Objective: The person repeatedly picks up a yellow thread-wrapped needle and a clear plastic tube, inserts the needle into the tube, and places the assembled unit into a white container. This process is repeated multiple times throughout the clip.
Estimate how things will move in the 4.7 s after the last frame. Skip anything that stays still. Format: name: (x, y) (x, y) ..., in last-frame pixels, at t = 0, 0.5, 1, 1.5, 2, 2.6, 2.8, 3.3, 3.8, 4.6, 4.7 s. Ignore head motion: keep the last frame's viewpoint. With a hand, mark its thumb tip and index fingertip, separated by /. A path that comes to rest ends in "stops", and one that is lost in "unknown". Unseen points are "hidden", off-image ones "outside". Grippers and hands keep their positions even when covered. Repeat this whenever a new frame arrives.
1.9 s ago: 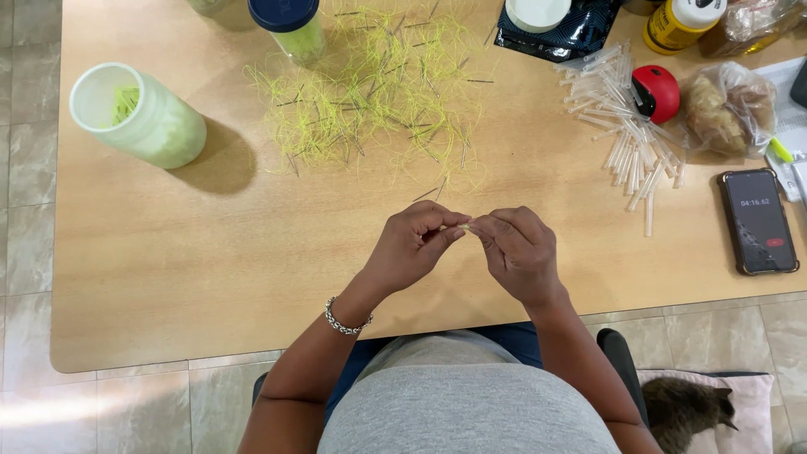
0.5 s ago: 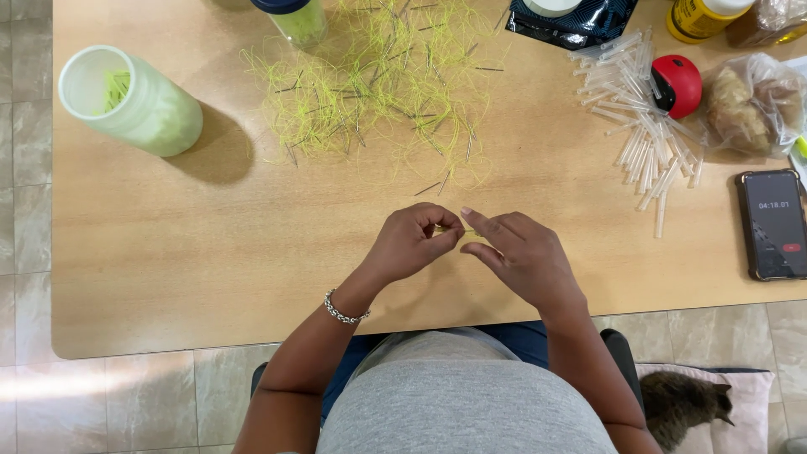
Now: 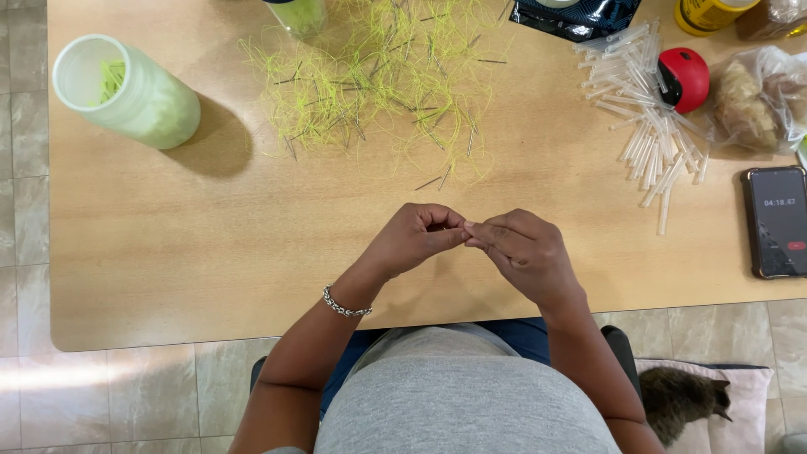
yellow thread-wrapped needle: (465, 232) (470, 232) (474, 230) (474, 227) (473, 223) (462, 229) (455, 218) hidden hidden hidden hidden
clear plastic tube: hidden hidden hidden hidden (468, 228) (454, 240) (451, 224) hidden hidden hidden hidden
left hand: (467, 237)/(470, 236) (463, 236)/(466, 233) (471, 231)/(474, 228) (472, 222)/(476, 221) (465, 233)/(485, 220) (462, 232)/(480, 227) (450, 224)/(467, 220) (91, 89)/(95, 55) (346, 124)/(301, 61) (336, 118)/(337, 123) (318, 110)/(320, 120)
right hand: (468, 237)/(464, 227) (475, 231)/(474, 228) (480, 224)/(478, 225) (476, 221)/(475, 224) (487, 216)/(488, 213) (476, 217)/(476, 215) (476, 217)/(474, 210) (458, 217)/(451, 210) (441, 209)/(435, 204) (421, 126)/(421, 128) (451, 114)/(451, 115)

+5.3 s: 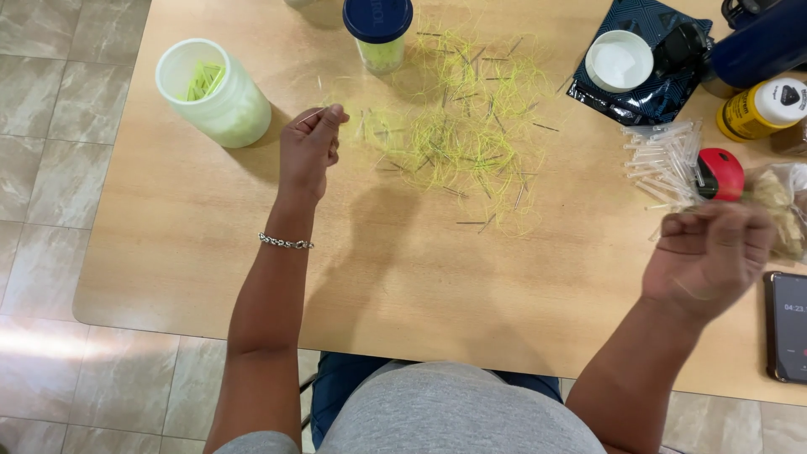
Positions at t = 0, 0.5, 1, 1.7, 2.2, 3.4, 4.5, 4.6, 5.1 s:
yellow thread-wrapped needle: hidden hidden (534, 219) (526, 257) (420, 294) hidden (563, 274) (576, 281) (470, 254)
left hand: (339, 107)/(346, 122) (375, 112)/(364, 83) (552, 284)/(555, 181) (543, 242)/(555, 234) (482, 201)/(488, 200) (332, 24)/(346, 28) (560, 258)/(567, 256) (550, 259)/(557, 256) (500, 229)/(495, 239)
right hand: (731, 207)/(729, 218) (738, 216)/(744, 229) (540, 225)/(550, 217) (610, 231)/(621, 236) (784, 274)/(785, 274) outside (583, 250)/(597, 259) (601, 249)/(615, 259) (664, 253)/(681, 268)

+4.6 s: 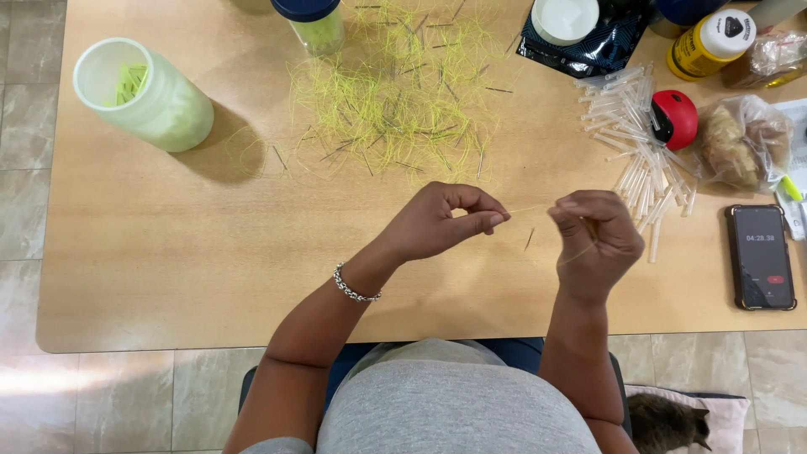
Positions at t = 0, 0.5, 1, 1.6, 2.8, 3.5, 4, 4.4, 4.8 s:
yellow thread-wrapped needle: (530, 238) (425, 226) (417, 223) (473, 217) (455, 247) (467, 208) (464, 222) (462, 232) (460, 242)
left hand: (500, 219)/(507, 215) (450, 196)/(447, 207) (448, 201)/(442, 209) (471, 228)/(476, 215) (457, 229)/(471, 219) (464, 212)/(466, 199) (382, 152)/(388, 143) (364, 153)/(366, 150) (463, 239)/(472, 216)
right hand: (551, 203)/(567, 211) (613, 199)/(631, 211) (568, 204)/(567, 187) (479, 209)/(480, 206) (498, 217)/(498, 208) (470, 222)/(477, 222) (712, 245)/(722, 251) outside (517, 223)/(508, 222)

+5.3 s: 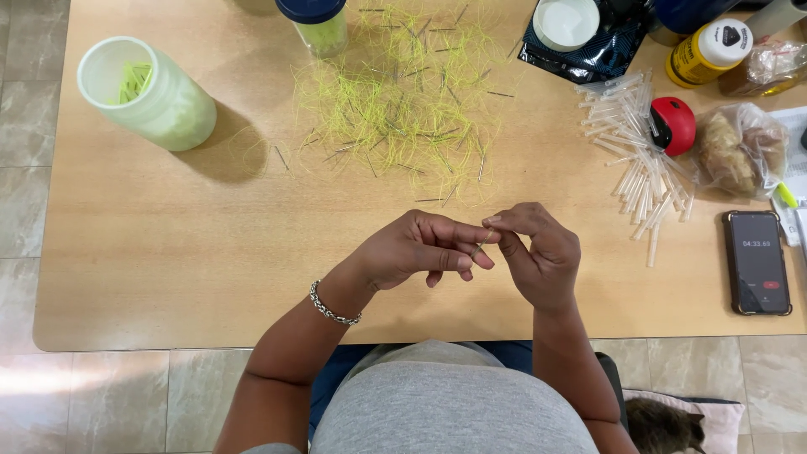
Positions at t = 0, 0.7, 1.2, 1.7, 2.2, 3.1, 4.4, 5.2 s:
yellow thread-wrapped needle: (479, 245) (475, 209) (442, 185) (427, 202) (472, 258) (455, 216) (468, 237) (449, 205)
left hand: (468, 266)/(491, 236) (472, 227)/(478, 196) (427, 198)/(443, 186) (435, 218)/(437, 190) (467, 278)/(484, 250) (460, 239)/(457, 196) (464, 259)/(472, 228) (453, 225)/(450, 188)
right hand: (493, 227)/(492, 222) (480, 240)/(475, 249) (627, 286)/(628, 305) outside (486, 234)/(463, 213) (464, 244)/(461, 243) (485, 222)/(469, 215) (468, 239)/(460, 243)

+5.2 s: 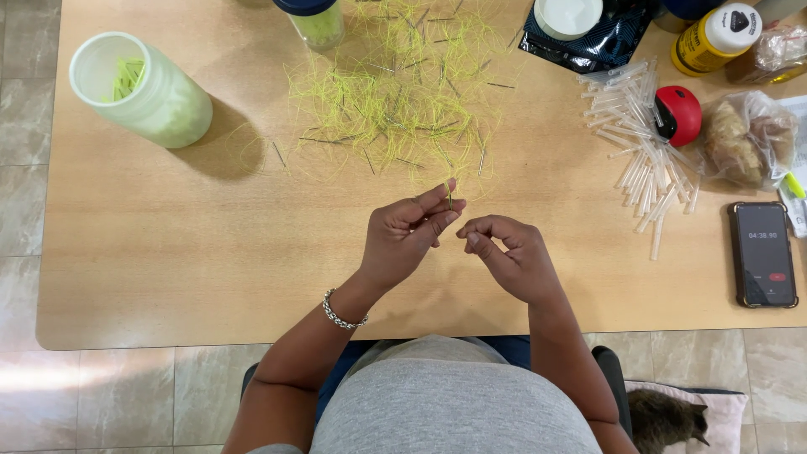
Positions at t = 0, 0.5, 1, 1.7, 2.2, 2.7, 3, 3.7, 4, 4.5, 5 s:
yellow thread-wrapped needle: (450, 201) (459, 203) (436, 187) (471, 248) (459, 213) (468, 209) (456, 217) (468, 239) (469, 241) (474, 223) (475, 227)
left hand: (455, 221)/(452, 183) (454, 217)/(462, 212) (432, 204)/(437, 181) (465, 272)/(480, 240) (463, 236)/(465, 196) (450, 224)/(473, 207) (456, 234)/(461, 204) (461, 262)/(475, 234) (462, 262)/(478, 236) (464, 234)/(466, 223) (473, 231)/(471, 228)
right hand: (470, 235)/(462, 239) (482, 251)/(475, 259) (755, 305)/(741, 315) (492, 225)/(488, 221) (467, 244)/(460, 244) (503, 231)/(491, 237) (517, 222)/(514, 214) (483, 234)/(483, 225) (471, 246)/(474, 233) (479, 233)/(485, 231) (474, 227)/(478, 232)

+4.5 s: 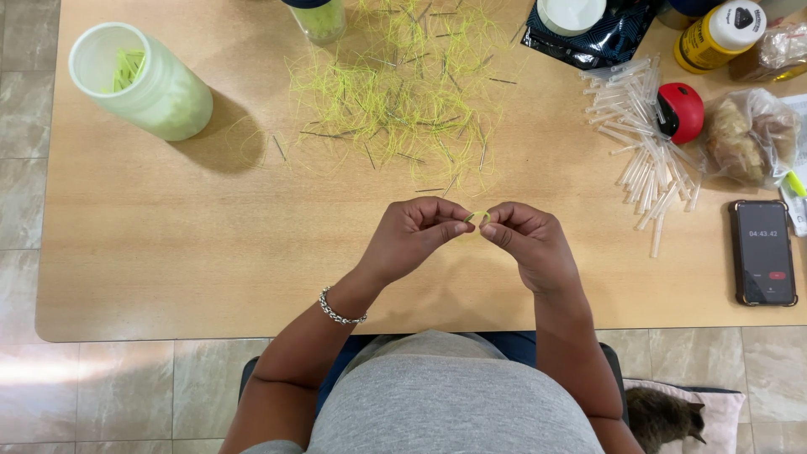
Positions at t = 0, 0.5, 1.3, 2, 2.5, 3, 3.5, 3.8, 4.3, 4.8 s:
yellow thread-wrapped needle: (477, 218) (478, 222) (459, 233) (519, 219) (539, 217) (587, 181) (605, 185) (605, 183) (600, 184) (521, 206)
clear plastic tube: hidden hidden hidden hidden hidden hidden hidden hidden (602, 142) (489, 205)
left hand: (467, 229)/(470, 218) (476, 226)/(474, 223) (464, 241)/(479, 195) (515, 223)/(516, 186) (532, 219)/(534, 190) (587, 179)/(587, 155) (615, 142)/(614, 142) (619, 130)/(616, 133) (614, 142)/(599, 151) (488, 211)/(490, 189)
right hand: (482, 228)/(488, 226) (477, 222)/(481, 228) (468, 255)/(462, 229) (527, 218)/(524, 216) (542, 219)/(546, 210) (599, 179)/(596, 182) (611, 182)/(611, 185) (609, 181)/(608, 183) (606, 182)/(606, 185) (531, 200)/(532, 204)

